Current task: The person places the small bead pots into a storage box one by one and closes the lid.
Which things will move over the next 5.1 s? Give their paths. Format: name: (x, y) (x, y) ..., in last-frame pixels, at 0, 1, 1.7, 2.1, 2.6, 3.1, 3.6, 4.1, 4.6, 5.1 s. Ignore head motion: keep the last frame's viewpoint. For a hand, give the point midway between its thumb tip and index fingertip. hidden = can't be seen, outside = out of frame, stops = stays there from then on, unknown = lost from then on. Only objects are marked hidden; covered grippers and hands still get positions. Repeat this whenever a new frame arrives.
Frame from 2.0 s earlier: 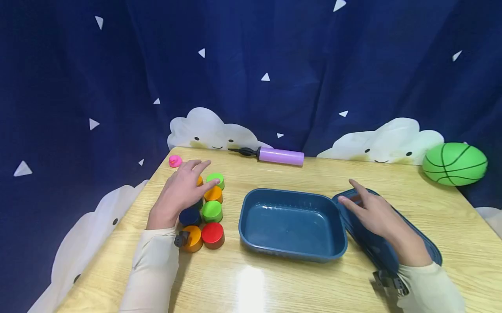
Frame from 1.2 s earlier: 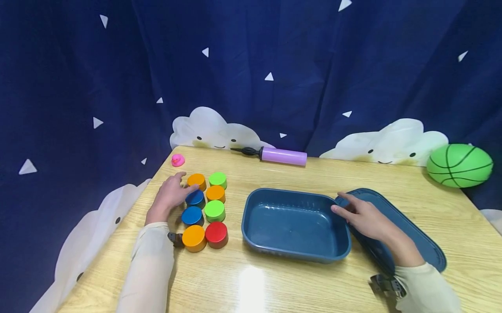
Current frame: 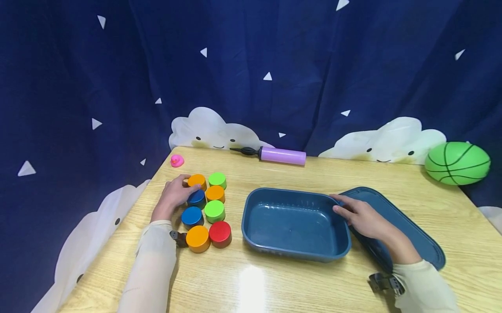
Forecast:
orange bead pot: (197, 181) (194, 182) (197, 175) (205, 172) (220, 175) (236, 182) (251, 190) (260, 196) (264, 202) (263, 206)
left hand: (196, 180) (193, 180) (196, 174) (204, 170) (220, 173) (236, 180) (252, 188) (261, 194) (264, 199) (263, 203)

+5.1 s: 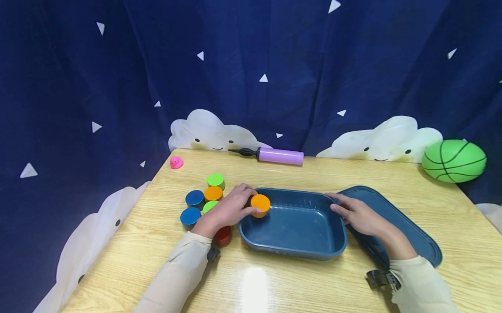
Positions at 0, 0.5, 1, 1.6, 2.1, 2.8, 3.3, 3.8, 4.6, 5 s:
orange bead pot: (260, 205) (260, 206) (260, 207) (260, 216) stops
left hand: (261, 202) (260, 202) (261, 205) (257, 207) (255, 198) (208, 179) (201, 178) (201, 180) (218, 179) (219, 178)

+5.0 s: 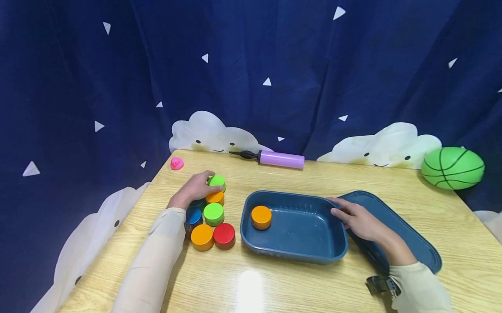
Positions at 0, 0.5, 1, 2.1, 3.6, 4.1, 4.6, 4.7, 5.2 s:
green bead pot: (217, 183) (218, 182) (218, 182) (242, 180) (283, 211) stops
left hand: (220, 180) (219, 180) (218, 181) (245, 179) (286, 210) (287, 212) (285, 213) (285, 214) (281, 217)

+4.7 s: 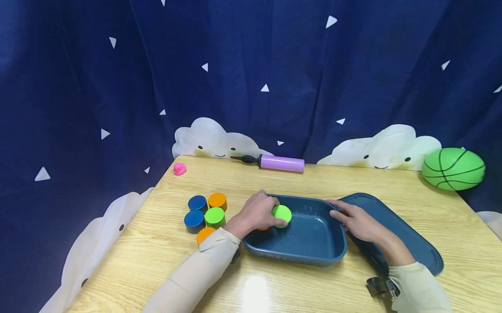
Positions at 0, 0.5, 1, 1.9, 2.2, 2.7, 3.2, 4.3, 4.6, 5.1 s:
orange bead pot: (205, 234) (205, 234) (205, 234) (205, 234) (205, 234) (206, 242) (207, 235) (290, 206) (303, 210) (304, 213)
left hand: (284, 216) (280, 219) (279, 219) (237, 213) (219, 225) (214, 236) (214, 230) (293, 205) (306, 209) (307, 213)

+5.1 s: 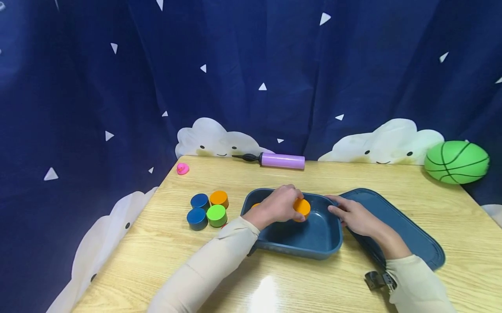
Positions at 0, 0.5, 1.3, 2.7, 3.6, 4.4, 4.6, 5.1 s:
red bead pot: (224, 227) (224, 227) (224, 227) (224, 227) (229, 234) (232, 208) (249, 214) (255, 220)
left hand: (306, 209) (303, 213) (297, 206) (232, 233) (233, 234) (236, 210) (252, 213) (260, 219)

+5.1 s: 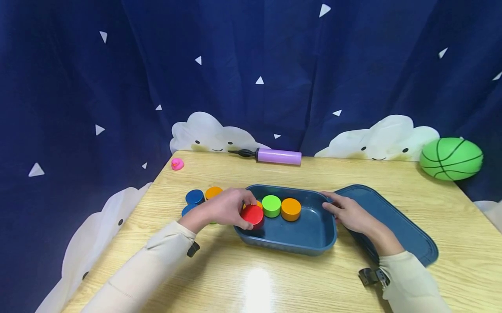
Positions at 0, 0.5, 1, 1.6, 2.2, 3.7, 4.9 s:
blue bead pot: (188, 210) (188, 210) (188, 210) (188, 210) (191, 214) (213, 200) (264, 215)
left hand: (256, 216) (254, 222) (252, 223) (248, 214) (206, 209) (221, 202) (270, 220)

